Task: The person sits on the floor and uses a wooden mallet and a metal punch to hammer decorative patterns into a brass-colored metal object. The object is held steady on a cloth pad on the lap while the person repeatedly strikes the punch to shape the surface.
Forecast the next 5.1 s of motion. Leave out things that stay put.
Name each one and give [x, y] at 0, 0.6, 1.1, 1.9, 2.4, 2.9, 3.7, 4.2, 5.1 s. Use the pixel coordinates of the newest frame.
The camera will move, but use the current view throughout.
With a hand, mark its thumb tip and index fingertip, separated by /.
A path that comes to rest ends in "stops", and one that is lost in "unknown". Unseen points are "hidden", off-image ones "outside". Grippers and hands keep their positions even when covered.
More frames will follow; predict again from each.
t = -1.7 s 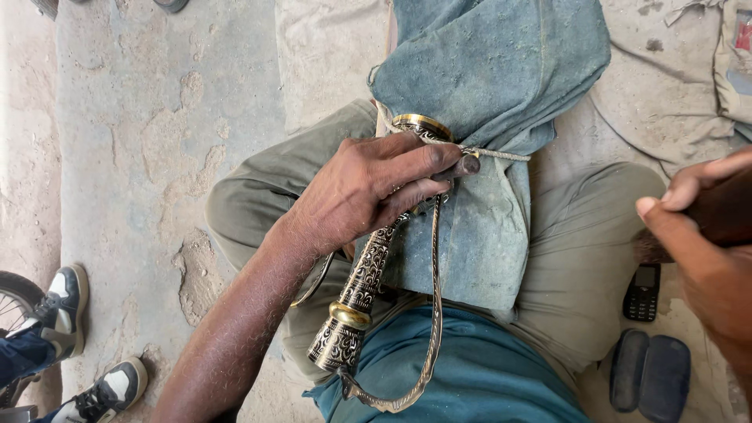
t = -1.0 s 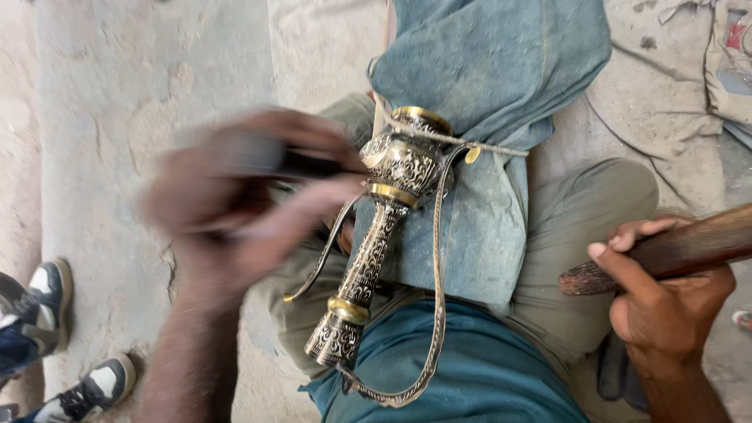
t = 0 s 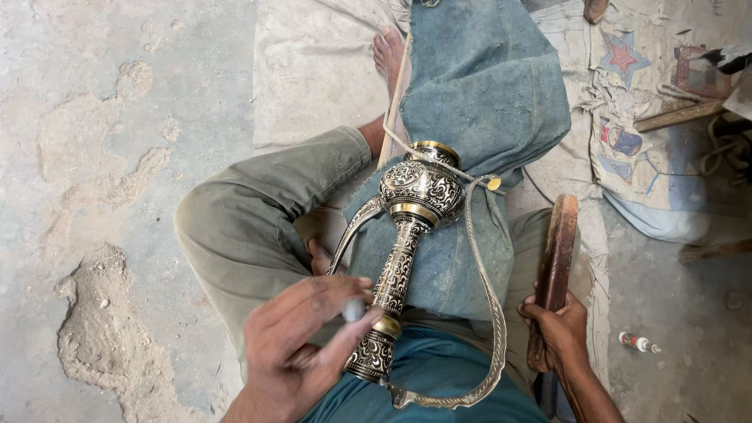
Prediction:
engraved brass ewer: [407, 241] [407, 241] [407, 241] [427, 263] [466, 270] [460, 277] [481, 255] stops
metal punch: [351, 311] [311, 241] [286, 320] [365, 350] [445, 391] outside [458, 162] [520, 213] [519, 231]
wooden mallet stick: [553, 280] [532, 298] hidden hidden hidden hidden hidden [680, 328] [618, 294]
left hand: [374, 311]/[365, 293] [313, 258]/[306, 241] [287, 327]/[279, 322] [346, 352]/[328, 343] [491, 401]/[476, 403] [489, 402]/[494, 408] [457, 199]/[469, 159] [491, 214]/[537, 196] [497, 226]/[535, 227]
right hand: [518, 303]/[529, 283] [511, 353]/[528, 297] [448, 398]/[463, 374] [527, 197]/[553, 168] [495, 132]/[500, 117] [396, 152]/[395, 120] [502, 292]/[513, 249] [608, 320]/[632, 301] [583, 327]/[610, 314]

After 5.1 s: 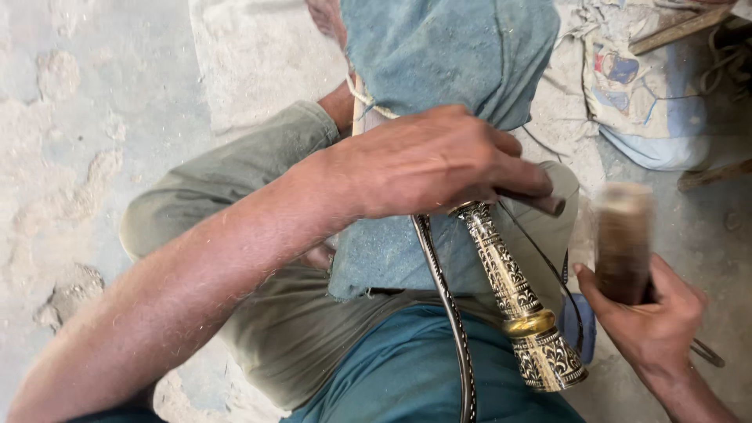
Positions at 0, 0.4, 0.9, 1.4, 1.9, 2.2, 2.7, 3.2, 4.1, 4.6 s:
metal punch: [531, 199] [520, 162] [528, 180] [534, 188] [534, 183] [533, 184] [528, 183] [506, 137] [487, 167] [490, 171]
wooden mallet stick: [624, 244] [709, 246] [664, 251] [670, 242] [660, 244] [625, 238] [720, 241] [699, 256] [622, 200] [610, 204]
left hand: [507, 196]/[548, 192] [501, 187]/[530, 150] [502, 196]/[553, 165] [509, 195]/[550, 176] [502, 190]/[546, 169] [510, 192]/[559, 170] [502, 194]/[558, 171] [493, 171]/[510, 132] [479, 188]/[478, 165] [481, 195]/[487, 168]
right hand: [592, 282]/[617, 265] [606, 294]/[629, 263] [608, 275]/[644, 265] [616, 290]/[660, 276] [624, 286]/[654, 280] [613, 285]/[636, 276] [631, 274]/[649, 267] [630, 267]/[653, 262] [688, 237]/[692, 203] [693, 255]/[690, 217]

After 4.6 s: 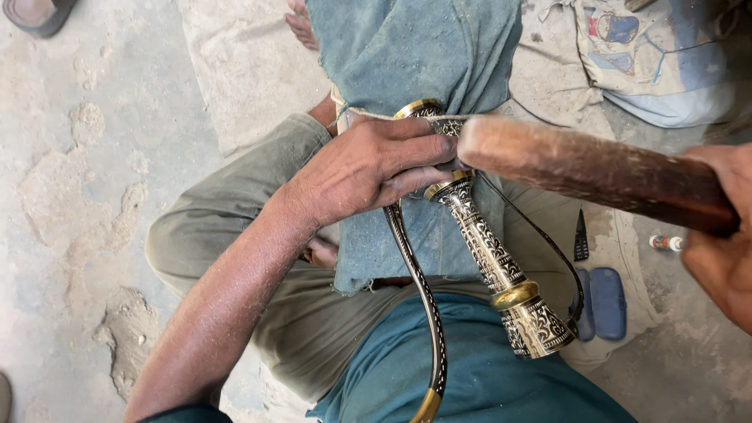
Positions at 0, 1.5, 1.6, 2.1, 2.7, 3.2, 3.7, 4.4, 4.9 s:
metal punch: [450, 161] [447, 122] [467, 121] [461, 128] [463, 132] [469, 141] [475, 148] [477, 156] [481, 159]
wooden mallet stick: [597, 172] [676, 97] [653, 95] [620, 113] [595, 144] [693, 122] [693, 201] [676, 151] [627, 173]
left hand: [446, 186]/[447, 159] [447, 157]/[455, 101] [467, 157]/[477, 111] [452, 158]/[467, 108] [450, 162]/[470, 113] [454, 170]/[478, 121] [455, 172]/[479, 128] [465, 179]/[497, 132] [464, 180]/[501, 143]
right hand: [691, 211]/[682, 173] [608, 195]/[617, 180] [622, 192]/[631, 177] [644, 171]/[645, 161] [647, 180]/[642, 173] [646, 195]/[636, 168] [639, 192]/[653, 193] [686, 180]/[657, 180] [620, 225]/[641, 191]

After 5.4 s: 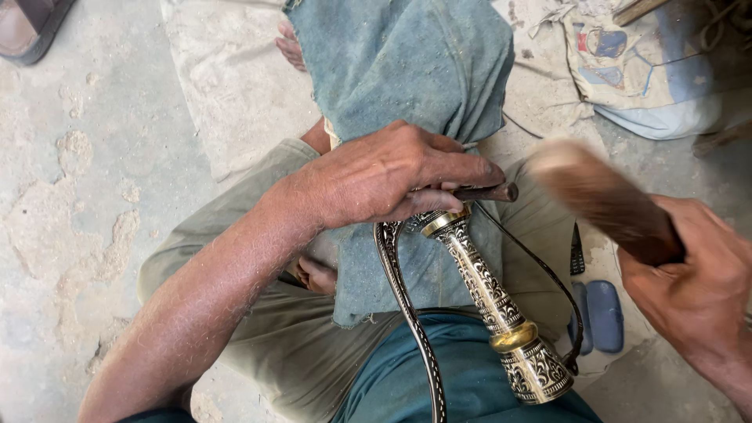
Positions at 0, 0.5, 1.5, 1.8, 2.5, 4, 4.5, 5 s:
metal punch: [486, 193] [490, 195] [447, 136] [460, 144] [475, 126] [486, 135] [482, 125] [474, 126]
wooden mallet stick: [609, 202] [600, 212] [681, 204] [669, 209] [546, 189] [606, 126] [658, 177] [570, 115]
left hand: [469, 212]/[508, 178] [477, 213]/[514, 176] [444, 173]/[452, 121] [453, 181]/[470, 132] [474, 158]/[488, 104] [479, 167]/[498, 114] [468, 164]/[489, 108] [466, 159]/[483, 104]
right hand: [634, 256]/[643, 230] [641, 266]/[646, 237] [636, 205]/[649, 187] [642, 180]/[655, 179] [609, 243]/[595, 203] [624, 167]/[627, 140] [628, 154]/[640, 127] [615, 163]/[623, 132]

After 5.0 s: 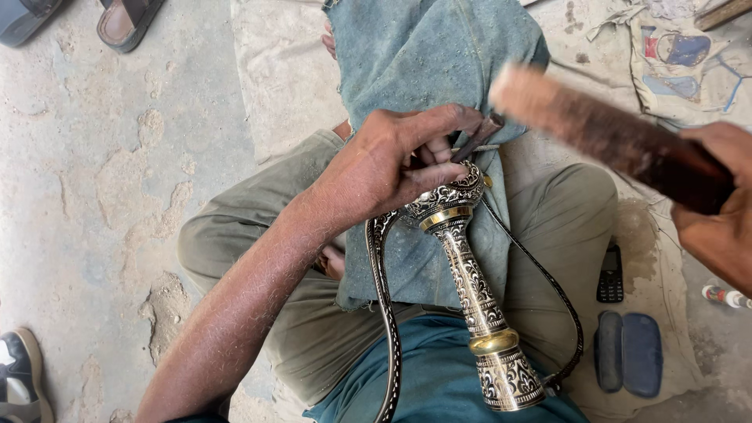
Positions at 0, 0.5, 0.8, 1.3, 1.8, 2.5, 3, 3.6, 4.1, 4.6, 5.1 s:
metal punch: [477, 139] [486, 132] [484, 132] [481, 128] [469, 134] [481, 142] [484, 137] [468, 142] [459, 159] [464, 155] [478, 186]
wooden mallet stick: [613, 135] [724, 200] [736, 161] [732, 214] [729, 91] [724, 244] [723, 230] [720, 114] [742, 66] outside outside
left hand: [467, 171]/[488, 117] [472, 169]/[494, 114] [470, 167]/[491, 113] [470, 166]/[482, 116] [461, 166]/[475, 112] [466, 174]/[490, 120] [465, 177]/[478, 122] [461, 175]/[478, 125] [452, 188]/[466, 139] [454, 189]/[465, 137] [457, 204]/[479, 170]
right hand: [661, 194]/[675, 159] [673, 172]/[694, 140] [676, 168]/[698, 138] [698, 160]/[723, 131] [677, 169]/[684, 162] [680, 196]/[694, 202] [712, 177]/[723, 188] [687, 202]/[683, 192] [713, 210]/[716, 201] [695, 222]/[705, 213] [700, 254]/[734, 232]

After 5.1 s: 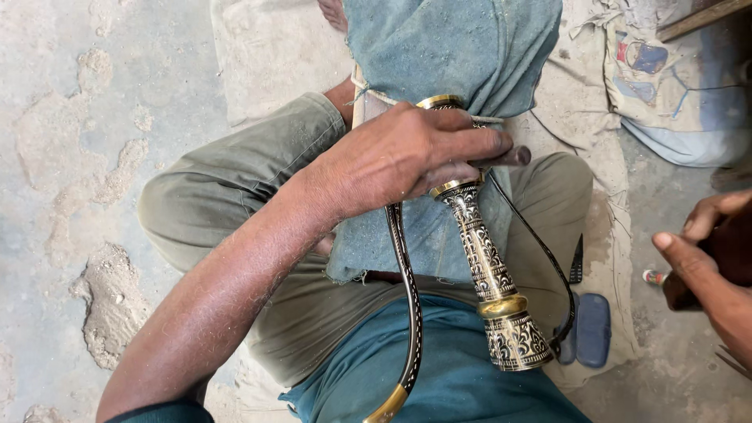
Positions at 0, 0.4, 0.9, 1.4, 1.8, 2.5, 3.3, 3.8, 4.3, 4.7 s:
metal punch: [502, 159] [498, 159] [505, 170] [507, 170] [512, 173] [503, 165] [507, 183] [432, 98] [259, 143] [456, 121]
wooden mallet stick: [717, 258] [737, 202] [735, 242] [730, 241] [737, 214] [705, 271] [707, 268] [661, 230] [544, 230] [549, 222]
left hand: [478, 176]/[505, 142] [475, 184]/[511, 142] [480, 185]/[518, 154] [479, 182]/[516, 149] [481, 183]/[524, 150] [478, 182]/[516, 152] [472, 195]/[515, 171] [405, 151]/[421, 119] [268, 147]/[264, 136] [453, 155]/[466, 113]
right hand: [663, 235]/[691, 216] [688, 237]/[697, 239] [674, 247]/[701, 217] [652, 240]/[679, 228] [661, 251]/[677, 224] [667, 240]/[696, 220] [633, 246]/[653, 246] [598, 224]/[610, 225] [518, 233]/[523, 224] [521, 233]/[524, 222]

